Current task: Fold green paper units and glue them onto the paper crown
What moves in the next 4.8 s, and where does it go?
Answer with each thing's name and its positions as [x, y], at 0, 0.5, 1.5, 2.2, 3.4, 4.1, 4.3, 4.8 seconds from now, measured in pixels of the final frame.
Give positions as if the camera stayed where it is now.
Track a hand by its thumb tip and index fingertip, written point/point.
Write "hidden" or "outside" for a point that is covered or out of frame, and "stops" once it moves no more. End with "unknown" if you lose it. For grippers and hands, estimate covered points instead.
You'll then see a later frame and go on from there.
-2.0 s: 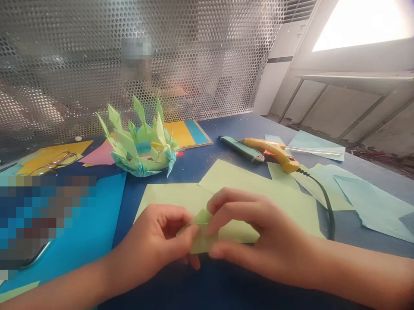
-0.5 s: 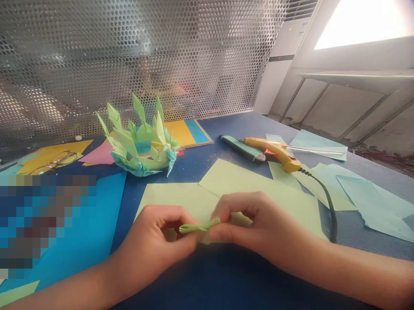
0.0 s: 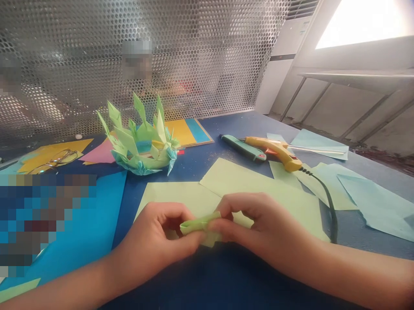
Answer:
small folded green paper unit: [202, 226] [200, 221] [204, 245] [206, 234] [206, 237] [198, 217] [200, 221] [202, 219]
left hand: [206, 235]/[192, 246] [199, 217]/[203, 241] [212, 224]/[205, 254] [204, 226]/[202, 256] [217, 235]/[206, 251] [196, 207]/[191, 202] [198, 209]/[189, 207] [199, 216]/[204, 217]
right hand: [204, 223]/[221, 237] [210, 220]/[205, 222] [224, 240]/[196, 236] [206, 228]/[210, 219] [214, 228]/[226, 239] [214, 226]/[204, 230] [211, 234]/[209, 237] [210, 233]/[209, 233]

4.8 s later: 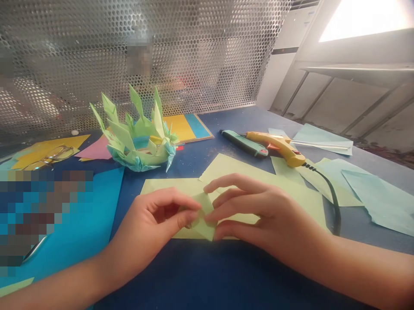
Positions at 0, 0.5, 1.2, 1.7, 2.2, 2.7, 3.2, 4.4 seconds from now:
small folded green paper unit: [202, 216] [202, 214] [201, 215] [202, 221] [202, 213] [204, 224] [202, 224] [202, 232]
left hand: [198, 213]/[203, 214] [198, 213]/[205, 212] [192, 212]/[206, 214] [200, 217]/[206, 216] [197, 222]/[208, 211] [203, 236]/[204, 229] [207, 238]/[210, 236] [206, 229]/[214, 205]
right hand: [210, 231]/[209, 231] [212, 226]/[207, 230] [214, 226]/[211, 226] [215, 232]/[205, 233] [207, 221]/[215, 232] [207, 232]/[214, 238] [207, 227]/[218, 240] [206, 236]/[228, 243]

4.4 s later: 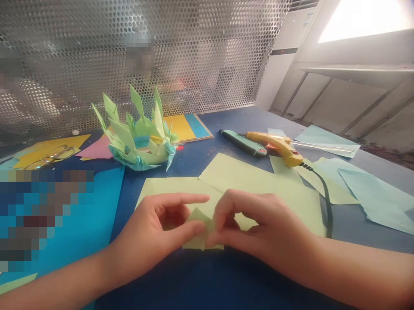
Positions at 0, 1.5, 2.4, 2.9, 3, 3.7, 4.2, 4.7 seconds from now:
small folded green paper unit: [202, 229] [199, 223] [203, 218] [200, 206] [200, 209] [205, 230] [204, 236] [203, 239]
left hand: [206, 226]/[213, 203] [215, 229]/[216, 213] [200, 207]/[193, 203] [190, 212]/[208, 200] [194, 222]/[212, 201] [200, 218]/[219, 233] [207, 221]/[213, 248] [202, 217]/[176, 245]
right hand: [205, 232]/[227, 238] [215, 220]/[217, 221] [211, 215]/[209, 211] [217, 204]/[202, 203] [214, 200]/[206, 202] [212, 216]/[205, 231] [215, 218]/[211, 238] [218, 223]/[210, 245]

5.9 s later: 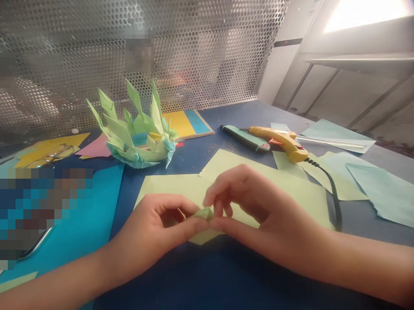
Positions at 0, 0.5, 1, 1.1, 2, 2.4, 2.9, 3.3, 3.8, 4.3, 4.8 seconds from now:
small folded green paper unit: [204, 224] [199, 212] [202, 208] [201, 209] [199, 216] [200, 215] [201, 218] [194, 214] [199, 217] [202, 212] [204, 212]
left hand: [211, 220]/[208, 231] [203, 205]/[191, 205] [207, 208]/[207, 192] [207, 209]/[205, 195] [210, 217]/[197, 223] [209, 214]/[197, 218] [211, 218]/[193, 211] [200, 201]/[187, 199] [209, 212]/[198, 212] [211, 226]/[213, 215] [213, 220]/[214, 218]
right hand: [212, 216]/[214, 203] [220, 224]/[196, 230] [209, 216]/[212, 221] [212, 216]/[215, 221] [209, 221]/[218, 215] [200, 223]/[216, 240] [204, 237]/[230, 248] [202, 234]/[215, 226] [204, 225]/[209, 235] [209, 214]/[222, 228] [209, 214]/[223, 209]

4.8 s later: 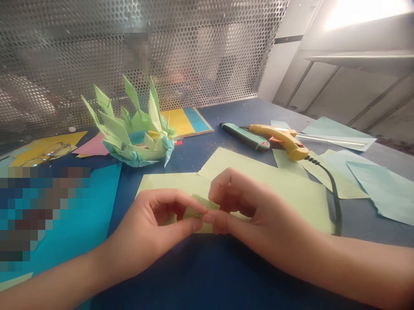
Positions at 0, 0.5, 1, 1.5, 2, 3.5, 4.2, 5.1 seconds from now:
small folded green paper unit: [202, 211] [206, 210] [206, 212] [210, 207] [206, 207] [204, 218] [210, 218] [203, 216]
left hand: [211, 220]/[212, 217] [208, 220]/[210, 215] [205, 216]/[203, 217] [200, 219]/[210, 218] [209, 217]/[212, 226] [205, 225]/[196, 235] [208, 216]/[209, 226] [195, 216]/[196, 221]
right hand: [208, 213]/[222, 208] [209, 220]/[210, 209] [204, 229]/[203, 219] [198, 218]/[208, 204] [202, 222]/[220, 204] [209, 229]/[206, 205] [215, 225]/[205, 208] [198, 227]/[201, 211]

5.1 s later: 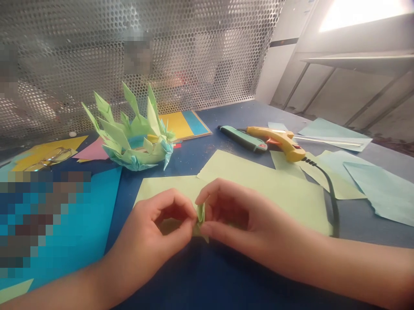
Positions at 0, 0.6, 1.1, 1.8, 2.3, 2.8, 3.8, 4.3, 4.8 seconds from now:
small folded green paper unit: [201, 220] [206, 215] [201, 211] [202, 216] [202, 228] [202, 217] [196, 213] [194, 213] [198, 221]
left hand: [194, 220]/[195, 224] [188, 227]/[217, 235] [202, 223]/[200, 219] [203, 222]/[198, 227] [204, 230]/[195, 240] [200, 221]/[196, 223] [202, 204]/[201, 196] [200, 207]/[191, 188] [207, 203]/[191, 188]
right hand: [196, 231]/[200, 214] [214, 226]/[202, 198] [205, 221]/[203, 192] [196, 239]/[212, 228] [207, 232]/[214, 233] [209, 222]/[215, 228] [211, 221]/[200, 221] [207, 220]/[196, 222] [215, 211]/[197, 222]

